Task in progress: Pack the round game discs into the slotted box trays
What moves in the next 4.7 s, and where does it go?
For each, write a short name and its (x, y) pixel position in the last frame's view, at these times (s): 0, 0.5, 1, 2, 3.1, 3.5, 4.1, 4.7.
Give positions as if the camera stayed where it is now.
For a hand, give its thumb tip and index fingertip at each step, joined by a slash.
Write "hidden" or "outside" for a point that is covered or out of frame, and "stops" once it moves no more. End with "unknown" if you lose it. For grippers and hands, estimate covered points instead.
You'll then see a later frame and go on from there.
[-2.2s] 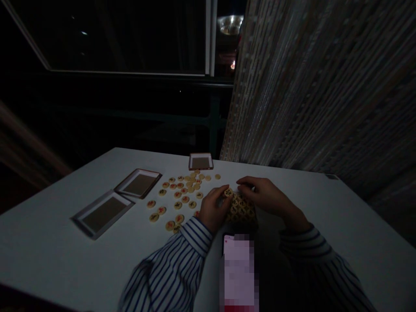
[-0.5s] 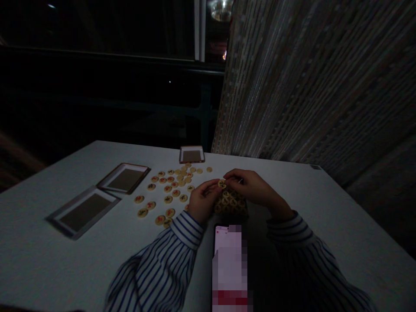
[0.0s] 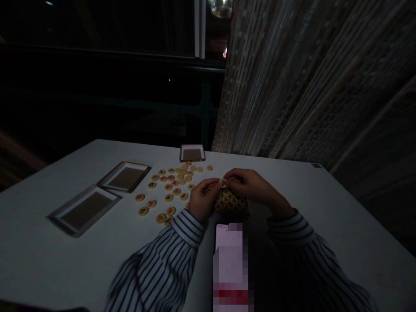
right hand: (227, 183)/(223, 182) (225, 187)/(221, 182) (226, 182)/(224, 184) (223, 188)/(219, 181) (241, 183)/(240, 182) (242, 188)/(240, 186) stops

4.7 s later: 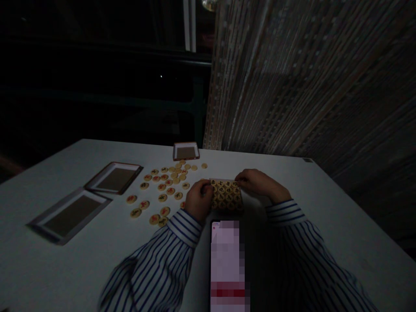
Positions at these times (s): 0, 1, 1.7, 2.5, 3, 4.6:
left hand: (211, 187)/(212, 183) (211, 187)/(212, 183) (211, 187)/(211, 183) (209, 185)/(211, 180) (211, 186)/(213, 183) (164, 164)/(168, 164)
right hand: (238, 183)/(235, 183) (238, 184)/(235, 183) (238, 184)/(235, 183) (247, 190)/(241, 183) (243, 196)/(234, 190) (239, 168)/(233, 166)

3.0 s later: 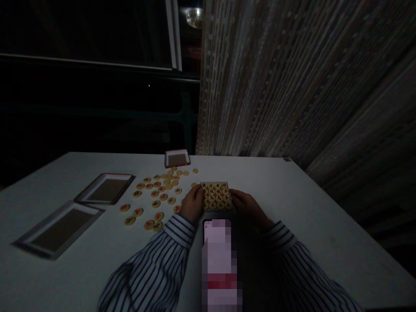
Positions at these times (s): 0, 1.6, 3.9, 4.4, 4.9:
printed cardboard box lid: (177, 159) (177, 159) (180, 149) (193, 163) (203, 175)
left hand: (202, 189)/(204, 186) (157, 171)/(160, 172) (166, 159)/(166, 152) (177, 181)/(179, 169) (185, 191)/(185, 177)
right hand: (231, 196)/(223, 191) (226, 171)/(221, 169) (197, 152)/(192, 154) (213, 166)/(209, 167) (228, 180)/(223, 175)

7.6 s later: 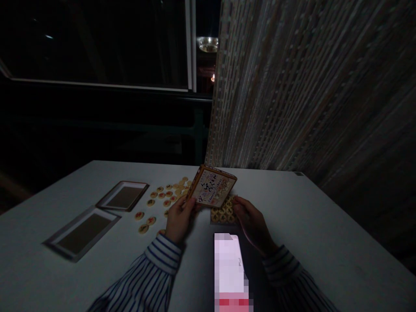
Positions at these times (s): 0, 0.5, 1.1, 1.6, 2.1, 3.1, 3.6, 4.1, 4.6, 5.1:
printed cardboard box lid: (213, 186) (214, 190) (219, 194) (222, 199) (222, 196) (218, 195) (218, 196) (222, 192) stops
left hand: (195, 198)/(196, 195) (197, 199)/(199, 196) (201, 201)/(205, 200) (206, 203)/(208, 205) (203, 204)/(199, 192) (205, 207)/(192, 189) (204, 207)/(189, 189) (207, 211)/(195, 189) (212, 217)/(205, 191) (208, 215)/(204, 195)
right hand: (236, 208)/(233, 199) (237, 205)/(234, 196) (242, 203)/(247, 186) (241, 203)/(244, 188) (244, 200)/(246, 189) (242, 203)/(242, 191) (242, 204)/(239, 196) (245, 200)/(244, 194) (242, 203)/(240, 195) (239, 208)/(238, 193)

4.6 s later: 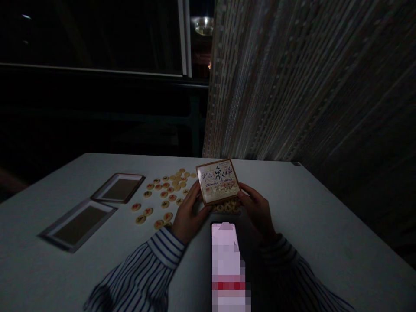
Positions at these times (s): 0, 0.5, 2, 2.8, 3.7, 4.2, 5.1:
printed cardboard box lid: (218, 181) (218, 180) (227, 180) (225, 186) (226, 190) (226, 192) (224, 195)
left hand: (209, 206)/(202, 182) (205, 204)/(201, 185) (215, 181)/(212, 174) (210, 185)/(209, 180) (211, 192)/(210, 187) (210, 198)/(210, 191) (211, 206)/(212, 200)
right hand: (239, 193)/(237, 185) (237, 197)/(236, 183) (244, 190)/(244, 178) (241, 192)/(240, 181) (242, 198)/(240, 186) (242, 201)/(239, 190) (241, 212)/(235, 200)

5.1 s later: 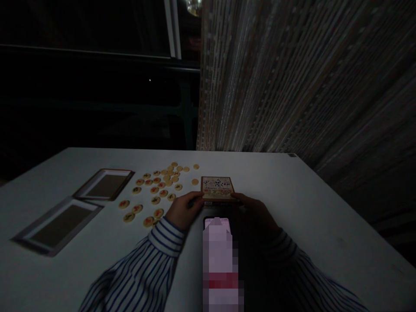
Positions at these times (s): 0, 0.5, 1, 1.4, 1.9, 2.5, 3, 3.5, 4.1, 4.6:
left hand: (203, 201)/(205, 194) (203, 204)/(205, 197) (203, 202)/(205, 193) (204, 204)/(207, 194) (204, 205)/(207, 195) (213, 196)/(211, 189) (219, 192)/(215, 180) (218, 191)/(215, 181) (209, 189)/(209, 183) unknown
right hand: (235, 206)/(229, 194) (234, 207)/(228, 198) (234, 204)/(229, 196) (232, 203)/(226, 196) (231, 203)/(227, 196) (229, 205)/(227, 196) (229, 201)/(227, 191) (225, 191)/(224, 180) (231, 192)/(226, 186) (232, 195)/(227, 188)

